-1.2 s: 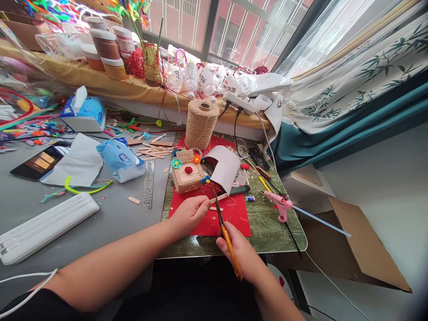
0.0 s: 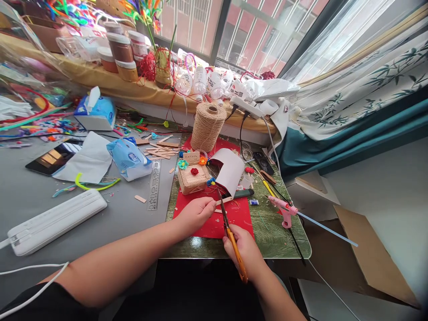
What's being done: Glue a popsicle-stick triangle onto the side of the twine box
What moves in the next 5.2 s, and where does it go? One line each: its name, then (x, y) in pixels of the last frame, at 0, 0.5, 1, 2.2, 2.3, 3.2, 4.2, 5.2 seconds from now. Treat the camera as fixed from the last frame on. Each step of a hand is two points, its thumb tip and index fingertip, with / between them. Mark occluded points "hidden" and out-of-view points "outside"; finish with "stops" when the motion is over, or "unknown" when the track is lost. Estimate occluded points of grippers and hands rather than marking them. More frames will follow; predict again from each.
orange-handled scissors: (230, 234) (230, 232) (230, 232) (234, 231) (236, 228) (241, 220) (220, 236) (223, 236)
wooden popsicle stick: (223, 201) (222, 199) (223, 201) (217, 205) (219, 205) (224, 217) (211, 199) (214, 203)
left hand: (216, 203)/(209, 215) (216, 201)/(208, 213) (217, 203)/(208, 215) (217, 204)/(208, 215) (218, 204)/(208, 216) (226, 220)/(219, 232) (213, 203)/(205, 217) (216, 207)/(207, 221)
right hand: (223, 239)/(230, 243) (221, 237)/(226, 241) (219, 240)/(224, 239) (223, 232)/(229, 239) (226, 230)/(232, 237) (227, 219)/(228, 222) (204, 265)/(211, 238) (209, 245)/(209, 222)

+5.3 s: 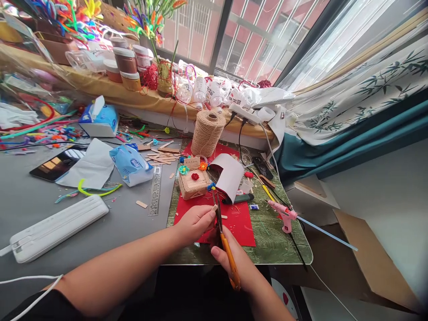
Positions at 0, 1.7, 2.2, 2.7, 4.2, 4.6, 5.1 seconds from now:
orange-handled scissors: (224, 241) (244, 228) (237, 226) hidden (231, 242) (230, 242) (262, 223)
wooden popsicle stick: (215, 208) (224, 226) (218, 213) stops
left hand: (217, 212)/(209, 226) (229, 230)/(225, 245) (218, 208)/(207, 219) (213, 204)/(204, 216) (217, 205)/(209, 216) (215, 206)/(206, 217) (213, 208)/(206, 221)
right hand: (210, 249)/(210, 226) (226, 224)/(227, 232) (221, 221)/(219, 226) unknown

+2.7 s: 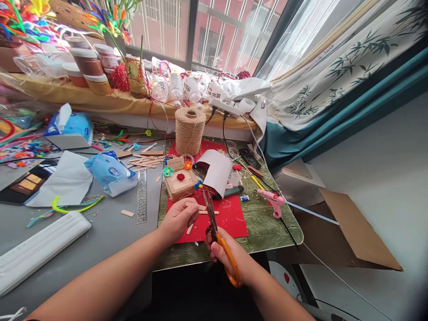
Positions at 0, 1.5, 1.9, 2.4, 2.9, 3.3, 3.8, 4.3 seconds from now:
orange-handled scissors: hidden (221, 237) (220, 237) (252, 213) (257, 218) (257, 220) (262, 220) (262, 220)
wooden popsicle stick: (201, 208) (201, 209) (201, 210) (203, 210) (205, 208) (204, 205) (211, 217) (217, 216)
left hand: (198, 203)/(190, 216) (201, 203)/(195, 215) (200, 205)/(193, 216) (198, 207)/(193, 221) (203, 204)/(197, 217) (200, 201)/(195, 214) (213, 221)/(208, 231) (214, 221)/(211, 225)

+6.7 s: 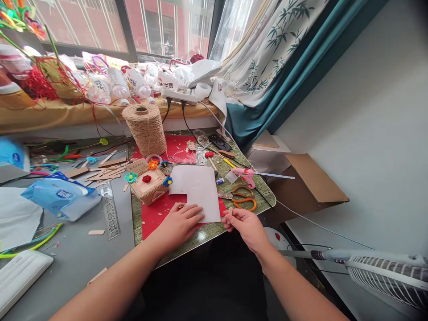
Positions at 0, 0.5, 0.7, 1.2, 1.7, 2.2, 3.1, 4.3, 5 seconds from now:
wooden popsicle stick: (230, 212) (214, 212) (213, 214) (211, 218) (208, 209) (230, 204) (206, 211) (197, 204) (199, 208)
left hand: (199, 226)/(206, 218) (214, 226)/(219, 207) (211, 224)/(218, 211) (212, 228)/(214, 206) (205, 215)/(211, 203) (209, 221)/(213, 202) (207, 213)/(207, 212) (194, 199)/(192, 199) (198, 209)/(197, 205)
right hand: (225, 215)/(223, 219) (212, 216)/(210, 221) (211, 216)/(208, 222) (212, 210)/(207, 215) (206, 210)/(204, 211) (234, 196)/(231, 196) (207, 214)/(206, 218) (201, 211)/(197, 205) (203, 209)/(201, 213)

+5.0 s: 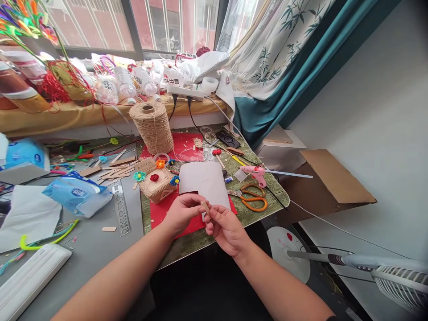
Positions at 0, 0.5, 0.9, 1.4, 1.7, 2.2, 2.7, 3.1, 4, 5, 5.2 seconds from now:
wooden popsicle stick: (206, 209) (206, 209) (203, 206) (202, 206) (204, 209) (206, 206) (192, 194) (193, 195) hidden (224, 237) (218, 235)
left hand: (205, 209)/(204, 204) (205, 205)/(203, 202) (200, 206)/(198, 203) (204, 212)/(202, 205) (205, 212)/(204, 207) (205, 208)/(206, 206) (188, 189)/(187, 188) (187, 189)/(186, 189) (216, 242)/(225, 244) (223, 228)/(221, 229) (220, 226)/(218, 228)
right hand: (210, 210)/(208, 213) (211, 213)/(207, 210) (211, 213)/(207, 210) (210, 211)/(211, 215) (209, 213)/(208, 213) (212, 209)/(209, 208) (212, 209)/(210, 207) (222, 201)/(218, 189) (224, 241)/(223, 239) (222, 229)/(210, 220) (216, 232)/(206, 219)

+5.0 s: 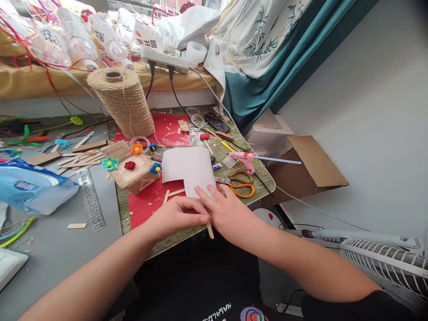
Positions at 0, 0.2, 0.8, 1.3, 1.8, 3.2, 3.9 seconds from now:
wooden popsicle stick: (210, 229) (203, 227) (198, 195) (202, 190) hidden hidden hidden
left hand: (209, 220)/(207, 221) (205, 218)/(204, 219) (190, 189)/(189, 191) (194, 205)/(199, 193) (193, 204)/(197, 193) stops
right hand: (209, 219)/(196, 210) (202, 222)/(192, 209) (204, 208)/(204, 185) (205, 193)/(203, 196) (208, 196)/(209, 201) (199, 186)/(203, 192) (206, 198)/(212, 207)

